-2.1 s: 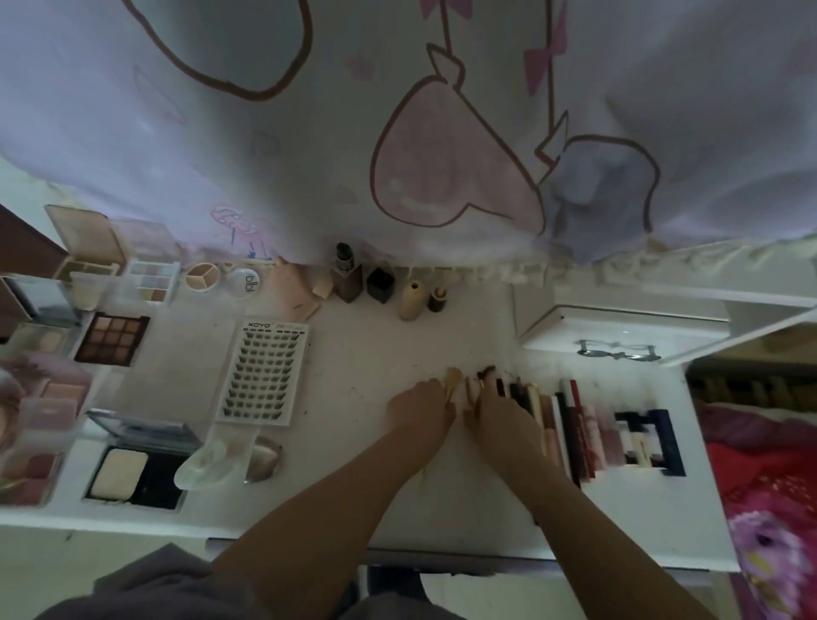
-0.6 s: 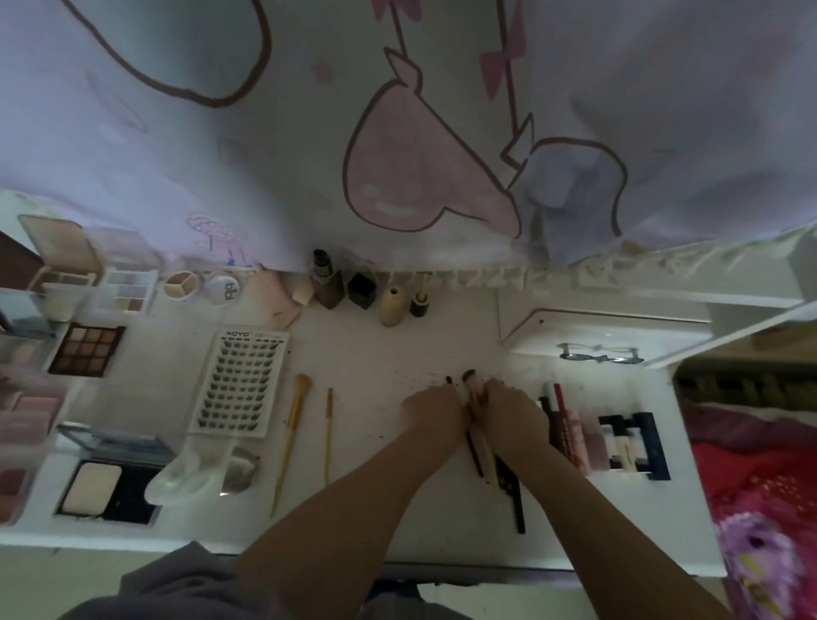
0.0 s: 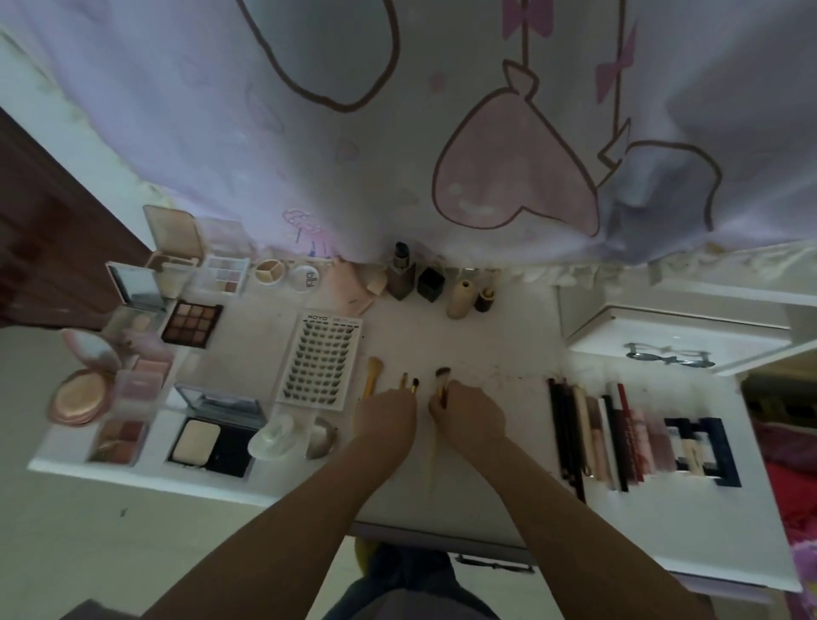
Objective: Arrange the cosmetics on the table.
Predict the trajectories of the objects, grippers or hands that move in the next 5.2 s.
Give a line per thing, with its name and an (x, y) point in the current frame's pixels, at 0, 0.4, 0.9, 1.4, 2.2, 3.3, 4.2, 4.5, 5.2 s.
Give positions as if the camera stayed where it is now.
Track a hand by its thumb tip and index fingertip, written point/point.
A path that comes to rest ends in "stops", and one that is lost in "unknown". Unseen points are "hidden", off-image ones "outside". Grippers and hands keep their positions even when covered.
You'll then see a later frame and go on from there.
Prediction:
black-handled makeup brush: (411, 403) (402, 420) stops
black makeup pencil: (558, 428) (558, 428) (557, 411) (562, 396) (458, 430) (450, 415) (471, 430) stops
black pencil cap: hidden hidden hidden hidden (558, 400) hidden (491, 421) stops
slim black makeup pencil: (567, 435) (567, 435) (567, 435) (567, 435) (567, 435) (563, 445) (546, 418) (516, 424) (469, 429)
left hand: (395, 400)/(401, 397) (457, 399)/(447, 389) (546, 405)/(533, 398) (546, 387)/(534, 383) (455, 415)/(459, 428) (489, 381)/(468, 396) (542, 417)/(522, 414) (516, 418)/(506, 421) (475, 396)/(459, 409)
right hand: (433, 390)/(447, 401) (481, 391)/(492, 406) (542, 365)/(555, 375) (539, 367)/(550, 390) (548, 400)/(542, 409) (534, 384)/(539, 400) (539, 405)/(552, 430) (518, 416)/(512, 435) (494, 413)/(500, 436)

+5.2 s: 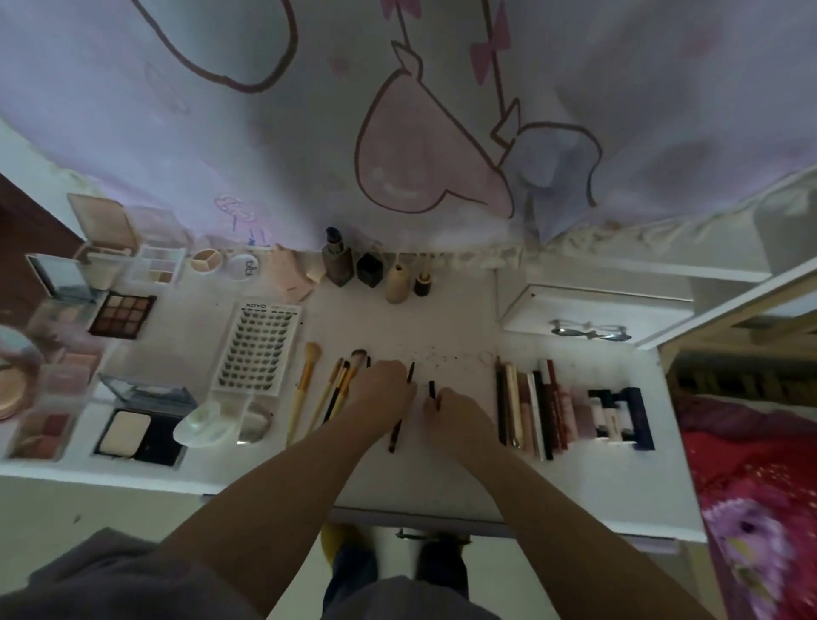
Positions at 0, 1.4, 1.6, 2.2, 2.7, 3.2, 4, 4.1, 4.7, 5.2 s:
slim black makeup pencil: (401, 408) (380, 415) stops
short black pencil cap: (431, 392) (395, 409) stops
long black eyebrow pencil: (500, 404) (475, 370) (459, 382) (460, 422) (397, 416) (414, 414) stops
gold mascara tube: (516, 421) (516, 421) (516, 421) (516, 421) (516, 421) (516, 421) (516, 421) (516, 421) (486, 384) (447, 371)
left hand: (411, 377)/(396, 390) (481, 364)/(479, 371) (470, 372)/(466, 377) (455, 367)/(450, 385) (411, 357)/(398, 368) (421, 354)/(408, 368) (446, 347)/(428, 361) (479, 368)/(463, 381) (494, 383)/(487, 386) (472, 364)/(464, 364)
right hand: (429, 392)/(435, 414) (482, 344)/(492, 361) (470, 367)/(479, 389) (482, 380)/(482, 389) (418, 386)/(428, 396) (423, 388)/(436, 407) (481, 354)/(490, 368) (511, 344)/(520, 356) (482, 350)/(508, 374) (455, 337)/(469, 360)

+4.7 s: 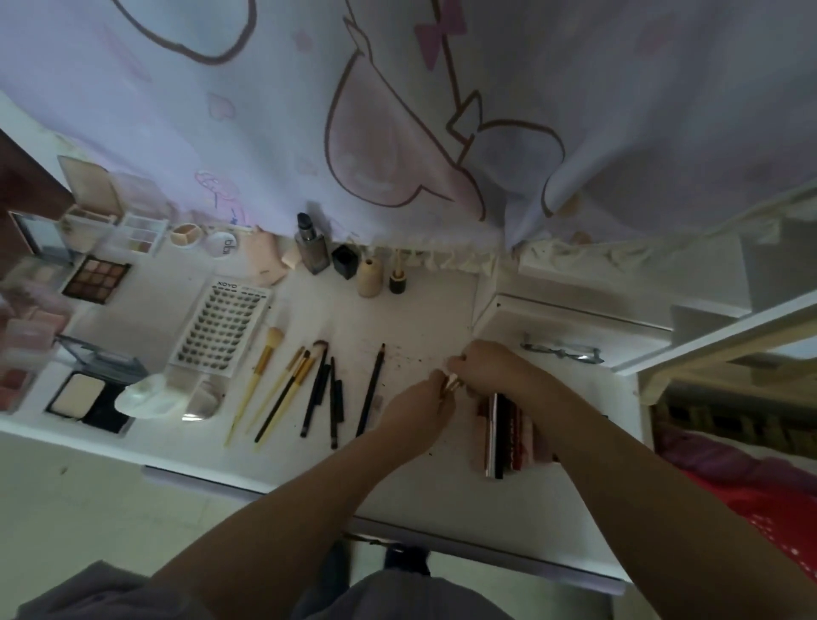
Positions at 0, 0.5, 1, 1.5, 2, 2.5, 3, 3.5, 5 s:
gold mascara tube: (443, 391) (390, 373) (374, 360) (386, 359) (388, 354) (390, 357) (391, 359) (385, 357) (382, 402)
gold mascara wand cap: hidden (421, 355) (417, 350) (425, 353) (428, 348) (427, 351) (439, 352) (433, 351) (406, 412)
left hand: (452, 391)/(446, 393) (417, 369)/(414, 368) (401, 358)/(386, 364) (409, 361)/(395, 358) (411, 356)/(400, 353) (411, 358)/(399, 355) (410, 361)/(398, 357) (406, 359)/(389, 354) (396, 377)/(370, 381)
right hand: (445, 356)/(466, 384) (403, 339)/(415, 365) (405, 331)/(405, 359) (415, 337)/(417, 369) (416, 331)/(414, 363) (413, 341)/(415, 359) (415, 351)/(416, 360) (415, 349)/(413, 360) (405, 407)/(413, 416)

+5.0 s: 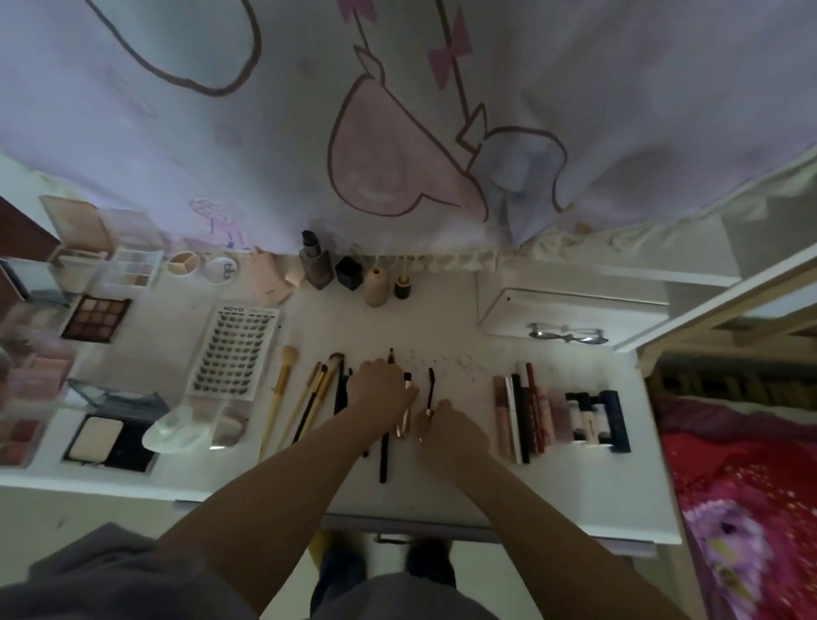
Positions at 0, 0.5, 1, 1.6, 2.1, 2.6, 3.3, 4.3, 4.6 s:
gold mascara tube: (403, 407) (390, 402) (376, 397) stops
gold mascara wand cap: (428, 413) (408, 408) (388, 403) stops
pinkish-brown brow mascara tube: (504, 433) (498, 417) (492, 402) (430, 379) (410, 372) (415, 364) (415, 367) (410, 410) (405, 410)
pinkish-brown mascara wand cap: hidden hidden hidden (448, 367) (437, 356) (440, 350) (446, 352) (441, 405) (418, 402)
left hand: (414, 380)/(388, 388) (420, 356)/(402, 350) (491, 395)/(479, 394) (438, 377)/(427, 382) (426, 368)/(414, 373) (429, 363)/(414, 366) (431, 366)/(418, 371) (417, 381)/(396, 392) (411, 378)/(390, 383)
right hand: (428, 408)/(435, 415) (458, 373)/(466, 383) (483, 368)/(502, 388) (434, 350)/(450, 372) (432, 354)/(426, 368) (440, 347)/(436, 363) (451, 353)/(443, 362) (436, 409)/(442, 424) (414, 406)/(425, 418)

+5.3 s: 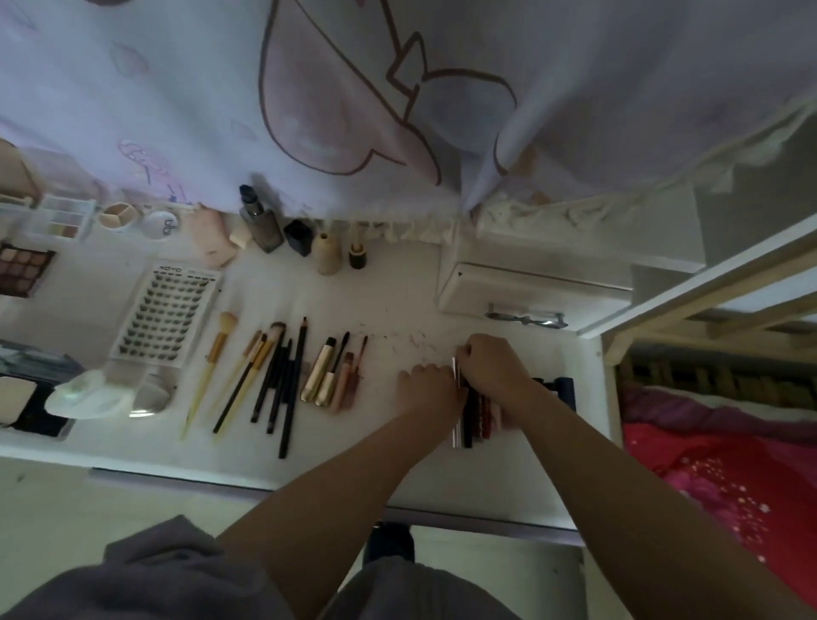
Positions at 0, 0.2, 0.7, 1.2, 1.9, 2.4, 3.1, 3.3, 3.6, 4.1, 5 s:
slim silver mascara tube: (456, 419) (439, 396) (380, 358) (363, 347) (376, 354) (375, 362) (356, 365) (356, 368) (347, 368) (361, 355) (373, 378)
silver mascara wand cap: hidden hidden hidden hidden hidden hidden (374, 384) (377, 392) (399, 379) (463, 381) (367, 392)
left hand: (459, 379)/(439, 378) (451, 375)/(431, 379) (391, 351)/(378, 342) (381, 340)/(360, 331) (393, 344)/(370, 335) (390, 351)/(370, 343) (374, 356)/(355, 350) (377, 359)/(357, 352) (369, 361)/(361, 363) (362, 344)/(361, 342) (380, 360)/(358, 359)
right hand: (461, 343)/(468, 365) (440, 345)/(459, 373) (391, 328)/(394, 368) (386, 325)/(390, 345) (404, 326)/(401, 358) (401, 328)/(401, 364) (380, 340)/(380, 352) (383, 337)/(380, 366) (423, 343)/(421, 345) (479, 366)/(475, 364) (374, 394)/(388, 401)

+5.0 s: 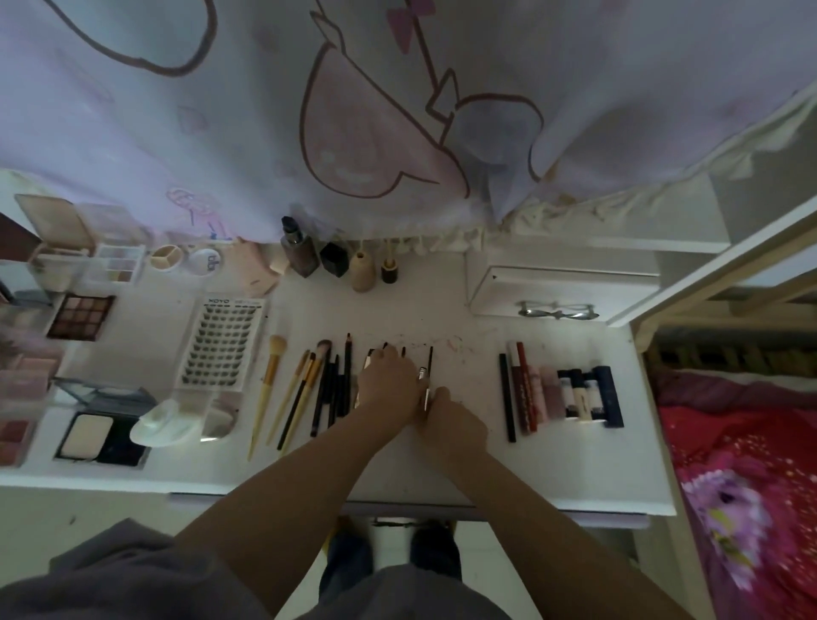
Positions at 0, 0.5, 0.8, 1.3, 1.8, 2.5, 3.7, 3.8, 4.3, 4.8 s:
silver mascara wand cap: (426, 394) (451, 389) (451, 389) (451, 389) (451, 389) (451, 389) (451, 389) (451, 389) (451, 389) hidden
black eyeliner pen: (507, 398) (507, 398) (497, 382) (464, 369) (445, 370) (445, 389) (440, 379) stops
black eyeliner cap: hidden hidden hidden hidden (485, 356) (469, 379) (444, 391) (444, 391) hidden hidden
dark red lip pencil: (521, 398) (521, 398) (521, 398) (521, 398) (521, 398) (521, 398) (510, 381) (509, 375) (504, 396) (472, 441)
left hand: (423, 367)/(400, 368) (501, 376)/(487, 375) (496, 372)/(483, 373) (465, 367)/(462, 361) (449, 370)/(443, 378) (448, 360)/(429, 370) (516, 363)/(497, 373) (509, 369)/(491, 371) (505, 387)/(487, 397) (473, 427)/(454, 423)
right hand: (421, 398)/(434, 405) (503, 349)/(510, 358) (491, 345)/(501, 357) (457, 345)/(474, 380) (489, 345)/(491, 366) (460, 376)/(471, 387) (498, 336)/(523, 358) (501, 345)/(517, 367) (505, 369)/(517, 385) (479, 407)/(486, 430)

